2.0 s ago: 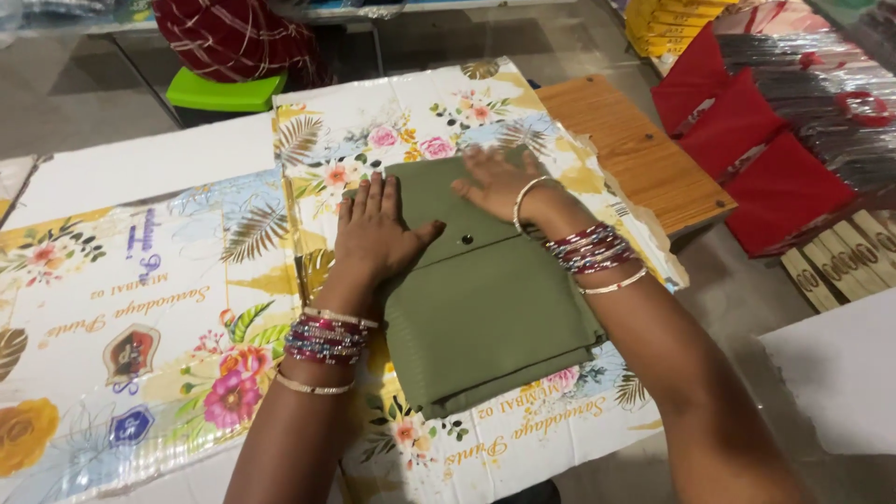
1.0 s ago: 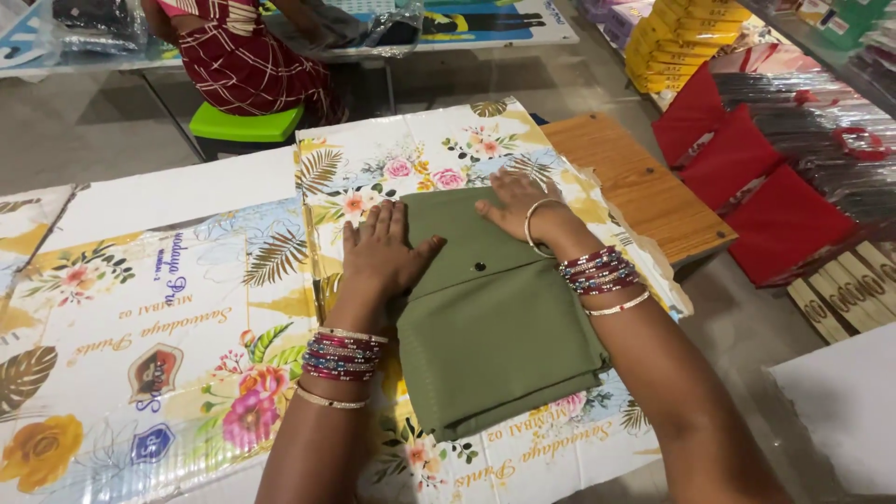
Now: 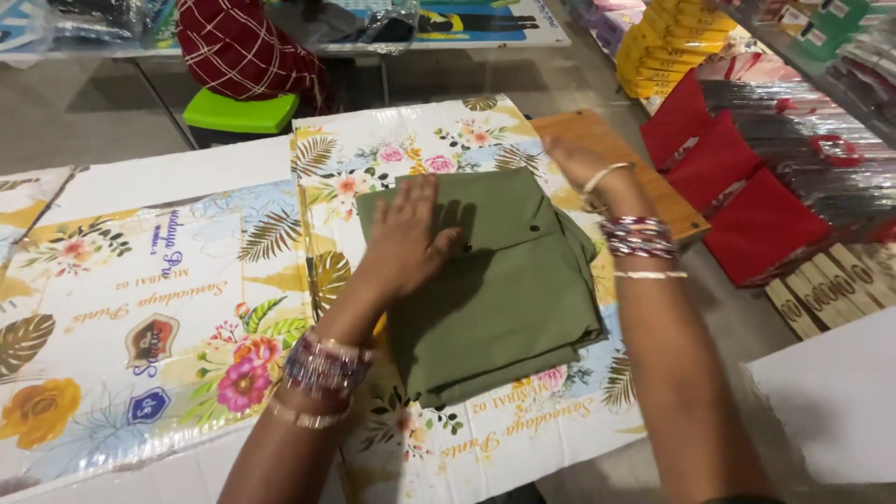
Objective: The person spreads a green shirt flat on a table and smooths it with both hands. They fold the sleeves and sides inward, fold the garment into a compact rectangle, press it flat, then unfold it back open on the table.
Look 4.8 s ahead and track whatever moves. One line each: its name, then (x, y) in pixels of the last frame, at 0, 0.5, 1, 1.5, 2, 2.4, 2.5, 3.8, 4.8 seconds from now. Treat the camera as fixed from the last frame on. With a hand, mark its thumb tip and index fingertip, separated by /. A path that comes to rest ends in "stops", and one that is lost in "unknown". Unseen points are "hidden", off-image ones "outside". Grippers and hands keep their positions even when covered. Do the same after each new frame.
olive green shirt: (483, 283) (483, 283) (483, 283) (491, 282) (510, 184) (470, 268) (456, 277) (462, 348) (470, 338)
left hand: (461, 234)/(434, 179) (505, 324)/(474, 264) (465, 405)/(476, 303) (432, 353)/(445, 331) (437, 162)/(435, 125) (349, 105)/(356, 103) (347, 129)/(352, 126) (524, 316)/(524, 255) (493, 260)/(519, 221)
right hand: (543, 137)/(540, 143) (485, 338)/(489, 261) (573, 342)/(585, 258) (559, 350)/(527, 304) (588, 186)/(568, 136) (497, 110)/(467, 75) (477, 129)/(452, 100) (553, 302)/(549, 253) (556, 324)/(523, 308)

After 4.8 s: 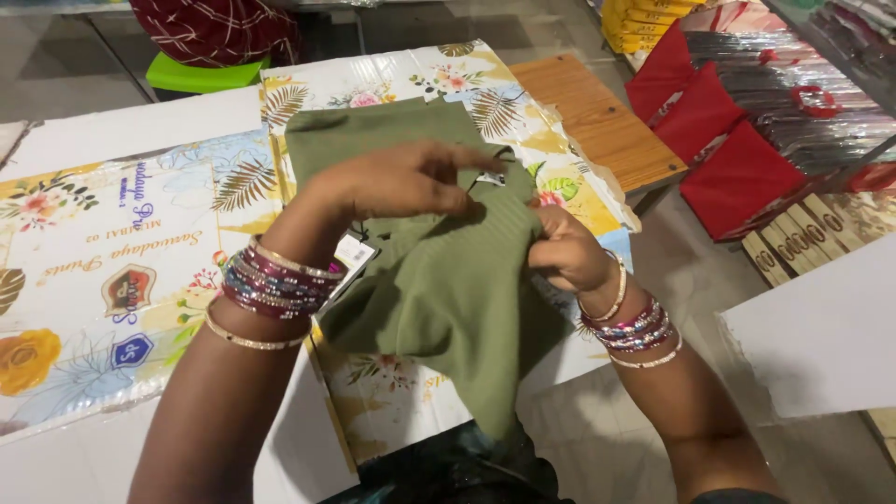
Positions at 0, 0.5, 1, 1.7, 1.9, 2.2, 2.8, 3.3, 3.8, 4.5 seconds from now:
olive green shirt: (434, 259) (411, 224) (379, 215) (286, 285) (286, 285) (294, 261) (235, 292) (221, 316) (289, 306) (304, 284)
left hand: (461, 196)/(488, 158) (352, 149)/(367, 92) (278, 197)/(293, 153) (79, 501)/(78, 484) (71, 431)/(30, 410) (64, 417)/(57, 402) outside/(70, 498) outside outside (187, 194)/(202, 177)
right hand: (527, 264)/(495, 249) (477, 237)/(452, 200) (399, 104)/(381, 84) (297, 164)/(273, 136) (326, 172)/(305, 132) (376, 58)/(358, 50) outside (408, 322)/(387, 307) (643, 165)/(639, 161) (447, 118)/(443, 119)

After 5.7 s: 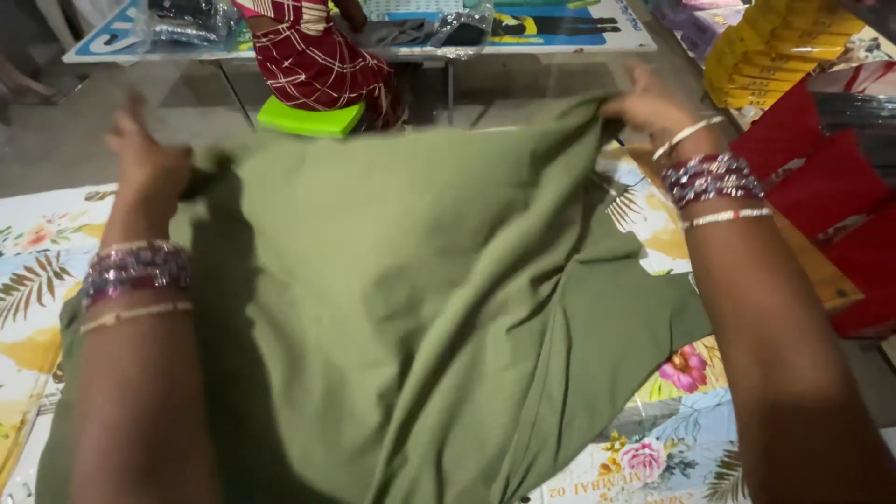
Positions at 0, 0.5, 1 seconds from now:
olive green shirt: (392, 322) (368, 343) (420, 360)
left hand: (187, 150)/(128, 94) (143, 388)/(138, 362) unknown
right hand: (613, 101)/(623, 63) (602, 341)/(570, 297) (811, 398)/(822, 379)

